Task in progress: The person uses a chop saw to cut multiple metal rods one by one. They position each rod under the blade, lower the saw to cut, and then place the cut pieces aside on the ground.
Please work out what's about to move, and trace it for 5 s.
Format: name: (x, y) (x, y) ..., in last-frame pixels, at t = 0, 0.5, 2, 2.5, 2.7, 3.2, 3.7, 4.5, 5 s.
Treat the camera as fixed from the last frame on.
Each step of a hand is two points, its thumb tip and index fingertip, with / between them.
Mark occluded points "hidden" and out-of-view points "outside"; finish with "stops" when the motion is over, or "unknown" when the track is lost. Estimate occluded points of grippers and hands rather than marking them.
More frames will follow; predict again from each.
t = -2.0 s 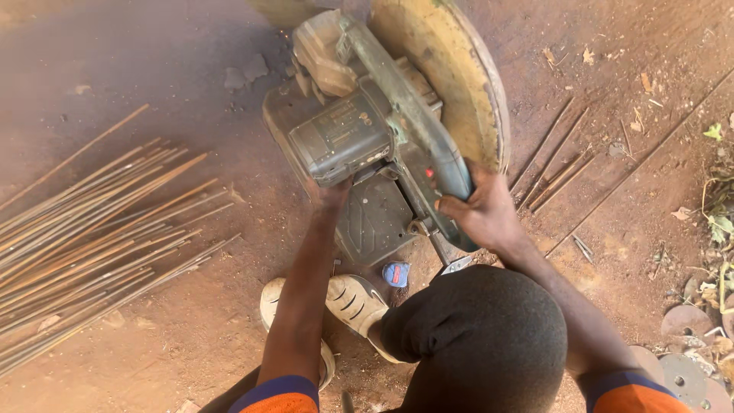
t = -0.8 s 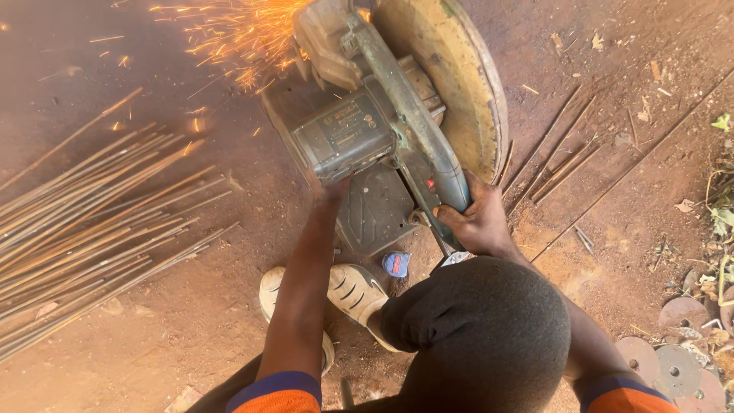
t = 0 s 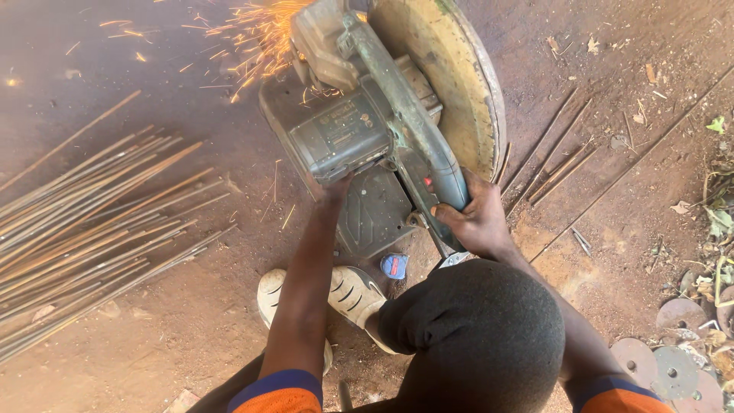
right hand: (436, 211)/(437, 177) (439, 211)/(446, 176) (441, 213)/(444, 183) (449, 223)/(450, 186) (444, 204)/(447, 168) (442, 218)/(446, 176) (444, 217)/(442, 186) (441, 219)/(440, 188) (437, 217)/(441, 186)

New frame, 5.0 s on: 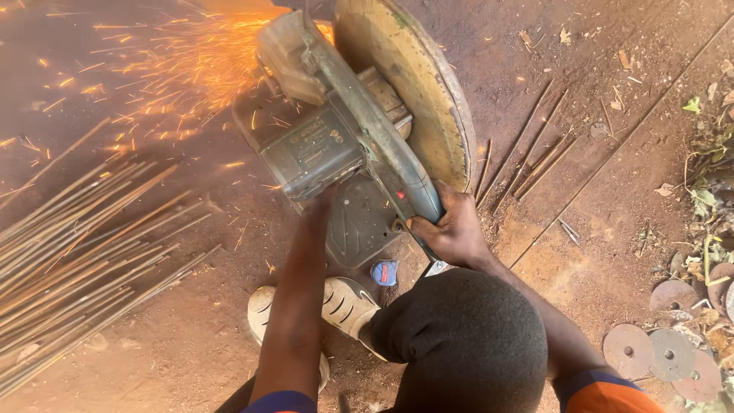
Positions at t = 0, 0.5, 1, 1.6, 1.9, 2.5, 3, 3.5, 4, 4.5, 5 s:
left hand: (344, 169)/(322, 151) (345, 169)/(322, 151) (346, 163)/(328, 148) (346, 160)/(329, 140) (344, 155)/(330, 137) (345, 162)/(330, 147) (344, 157)/(336, 140) (345, 156)/(336, 138) (345, 165)/(332, 147) (352, 165)/(341, 152) (346, 159)/(339, 144)
right hand: (415, 221)/(417, 189) (420, 220)/(415, 188) (422, 217)/(418, 171) (416, 223)/(415, 191) (410, 224)/(411, 192) (417, 206)/(413, 170) (411, 221)/(414, 192) (413, 221)/(414, 195) (417, 217)/(412, 181) (416, 219)/(413, 187) (410, 222)/(414, 185)

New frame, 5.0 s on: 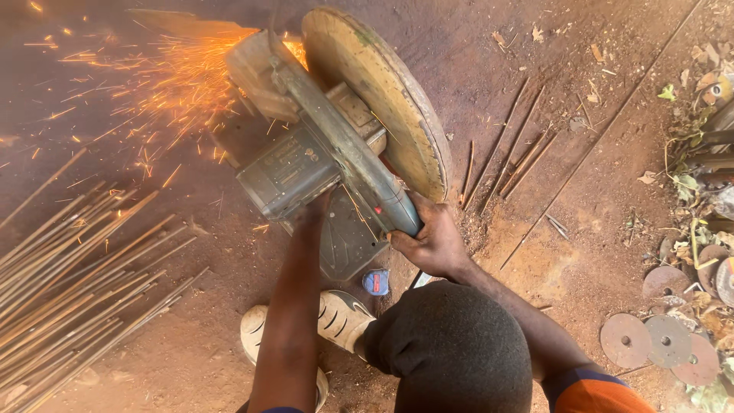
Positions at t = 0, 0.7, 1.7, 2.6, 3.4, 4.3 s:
chop saw with pivoting cutting head: (334, 143) (335, 140) (337, 138) (344, 123) (343, 77) (320, 56)
left hand: (332, 172)/(324, 157) (329, 172)/(323, 158) (334, 155)/(322, 143) (335, 153)/(328, 145) (341, 161)/(326, 167) (344, 159)/(319, 160)
right hand: (395, 236)/(398, 198) (399, 231)/(394, 199) (398, 231)/(397, 200) (382, 217)/(375, 188) (378, 155)/(377, 127) (346, 113)/(355, 51)

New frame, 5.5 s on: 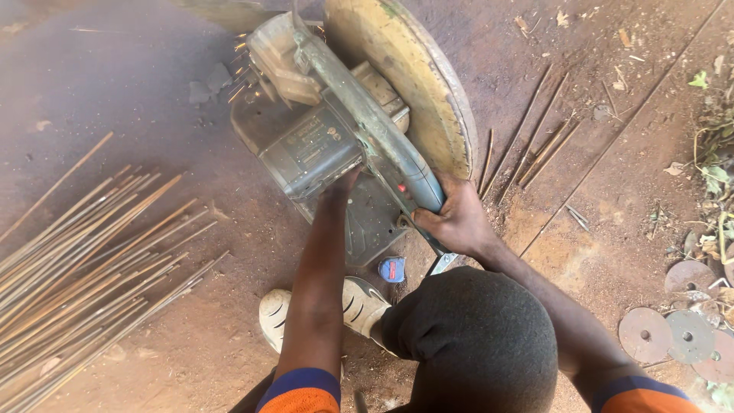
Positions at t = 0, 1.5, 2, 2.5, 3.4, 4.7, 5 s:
chop saw with pivoting cutting head: (357, 124) (350, 97) (327, 63) (293, 12) stops
short metal rod: hidden hidden (366, 136) (355, 135) hidden (566, 232) (566, 232)
longer rusty metal rod: (536, 133) (536, 133) (536, 133) (536, 133) (536, 133) (536, 133) (605, 117)
left hand: (366, 149)/(349, 128) (362, 152)/(349, 141) (353, 150)/(353, 137) (350, 153)/(349, 141) (465, 271)/(449, 264) (242, 332)/(231, 328) (207, 356)/(193, 346)
right hand: (417, 214)/(411, 186) (415, 181)/(406, 146) unknown

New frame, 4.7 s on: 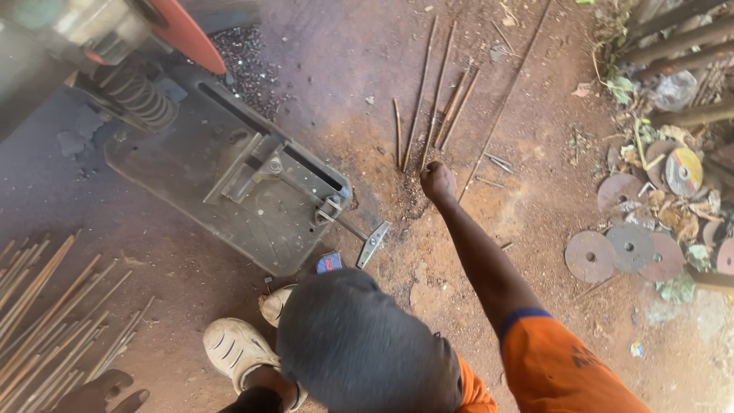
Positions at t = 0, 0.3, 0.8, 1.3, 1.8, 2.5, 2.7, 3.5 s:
chop saw with pivoting cutting head: (92, 29) (92, 29) (92, 29) (92, 29) (92, 29) (92, 29) (117, 48) (247, 127)
longer rusty metal rod: (439, 92) (436, 91) (420, 163) (282, 253) (167, 261) (171, 239) stops
left hand: (180, 385)/(170, 383) outside/(138, 412) outside/(123, 393) (222, 317)/(201, 274) (175, 273)/(176, 282) (187, 244)/(187, 256) (185, 244)/(184, 254) (187, 241)/(189, 250)
right hand: (425, 172)/(427, 168) (414, 164)/(423, 164) (419, 181)/(413, 180) (360, 247)/(356, 241) (257, 255)/(242, 240) (183, 40)/outside (138, 89)/(98, 28) (285, 220)/(277, 192)

